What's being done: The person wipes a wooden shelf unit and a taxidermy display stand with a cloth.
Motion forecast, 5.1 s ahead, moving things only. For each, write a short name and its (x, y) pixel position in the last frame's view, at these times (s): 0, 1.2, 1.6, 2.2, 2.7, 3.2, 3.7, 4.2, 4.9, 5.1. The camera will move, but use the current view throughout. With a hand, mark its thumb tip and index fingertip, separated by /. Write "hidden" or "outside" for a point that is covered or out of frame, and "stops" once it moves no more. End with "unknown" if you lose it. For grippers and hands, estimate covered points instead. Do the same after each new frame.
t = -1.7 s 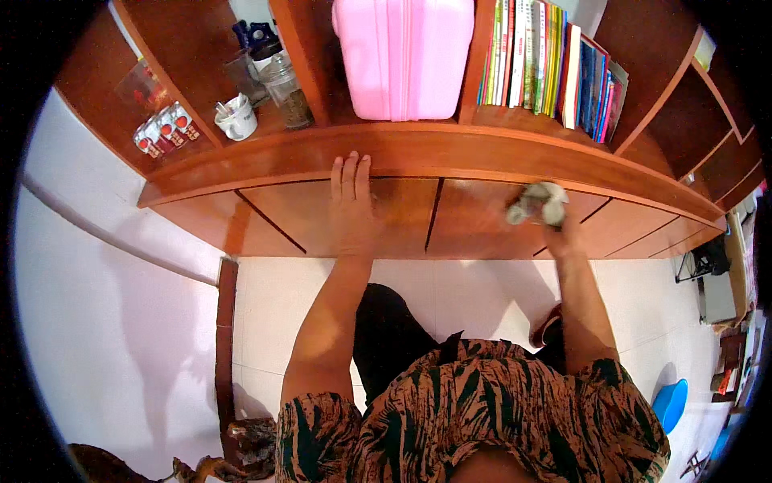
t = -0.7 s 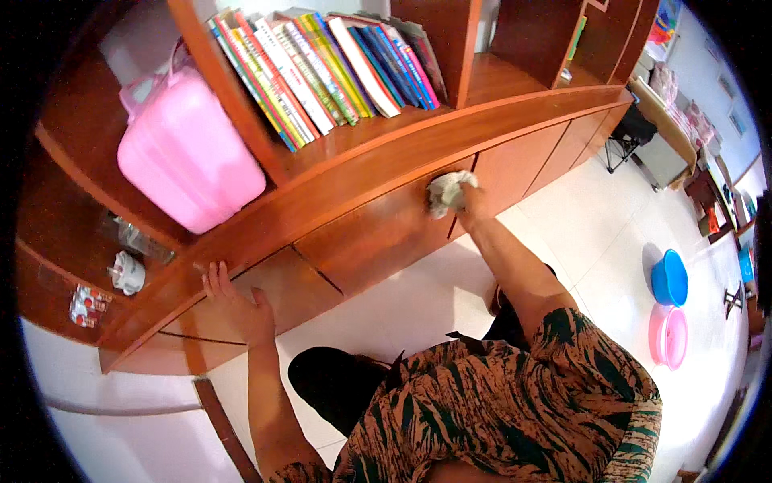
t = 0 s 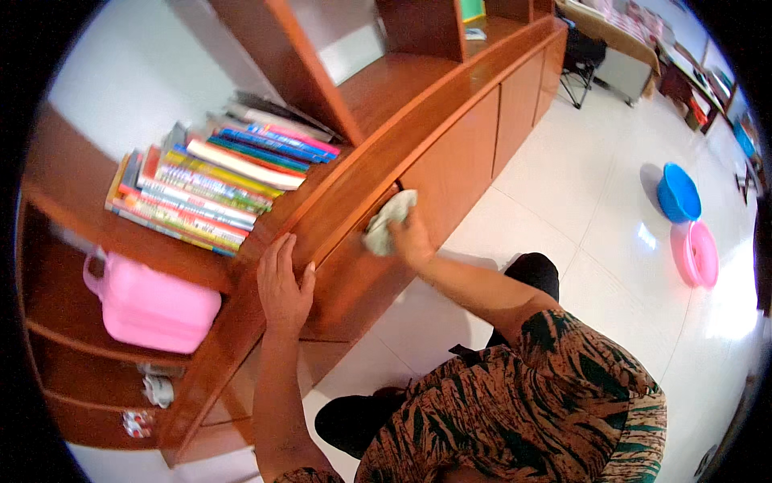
pale gray-green cleaning cloth: (388, 222) (411, 273) (412, 268) (442, 282) (367, 327) (372, 233) (362, 282) (286, 328) (341, 339) (348, 348)
left hand: (308, 263)/(293, 237) (344, 229)/(322, 208) (343, 234)/(319, 212) (349, 246)/(324, 212) (341, 247)/(316, 219) (330, 252)/(312, 233) (212, 369)/(200, 365) (217, 371)/(203, 365) (215, 376)/(203, 368) (210, 385)/(197, 377)
right hand: (390, 224)/(407, 204) (407, 276)/(417, 258) (408, 270)/(416, 266) (436, 275)/(438, 273) (372, 312)/(362, 312) (377, 216)/(361, 223) (369, 269)/(367, 265) (289, 314)/(282, 313) (338, 330)/(333, 327) (344, 339)/(338, 340)

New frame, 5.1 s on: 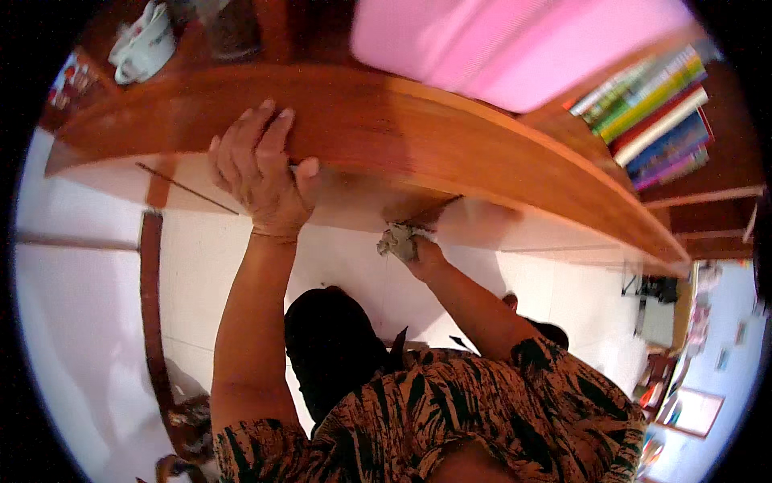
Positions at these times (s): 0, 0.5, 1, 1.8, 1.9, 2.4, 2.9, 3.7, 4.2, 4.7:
pale gray-green cleaning cloth: (401, 240) (370, 245) (420, 243) (539, 218) (516, 221) (476, 224) (575, 237) (515, 233) (523, 246) (433, 251)
left hand: (315, 154)/(290, 109) (271, 202)/(239, 144) (255, 200)/(224, 144) (568, 219)/(575, 207) (579, 198)/(574, 190) (569, 172)/(545, 166) (576, 172)/(552, 169) (567, 168)/(544, 164) (566, 172)/(546, 173) (569, 178)/(555, 186)
right hand: (408, 231)/(398, 222) (375, 234)/(364, 229) (441, 236)/(429, 228) (550, 220)/(561, 222) (522, 218)/(533, 219) (491, 225)/(480, 217) (575, 237)/(586, 234) (500, 244)/(527, 231) (521, 244)/(529, 246) (445, 233)/(438, 228)

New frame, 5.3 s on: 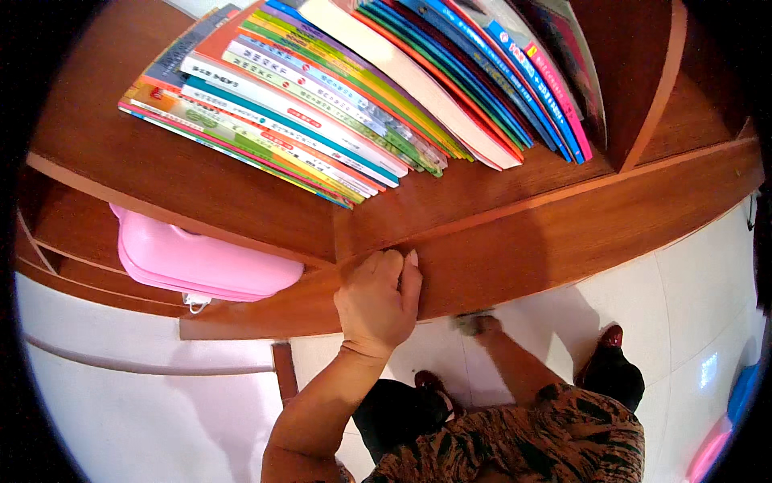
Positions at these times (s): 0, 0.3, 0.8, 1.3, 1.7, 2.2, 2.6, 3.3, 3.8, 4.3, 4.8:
pale gray-green cleaning cloth: (470, 322) (492, 316) (532, 295) (689, 187) (512, 244) (645, 193) (411, 275) (601, 220) (374, 291) (598, 228) (629, 214)
left hand: (411, 259)/(397, 279) (409, 258)/(398, 275) (411, 241)/(402, 250) (416, 241)/(407, 248) (409, 239)/(400, 251) (288, 302)/(288, 309) (287, 298)/(288, 304) (288, 294)/(289, 300) (282, 296)/(284, 300) (352, 313)/(345, 309) (532, 275)/(520, 237)
right hand: (475, 300)/(460, 303) (497, 301)/(488, 298) (556, 286)/(548, 273) (680, 211)/(688, 180) (503, 284)/(487, 246) (622, 222)/(630, 183) (402, 309)/(384, 275) (587, 252)/(593, 219) (402, 323)/(364, 302) (606, 261)/(594, 235) (635, 248)/(628, 220)

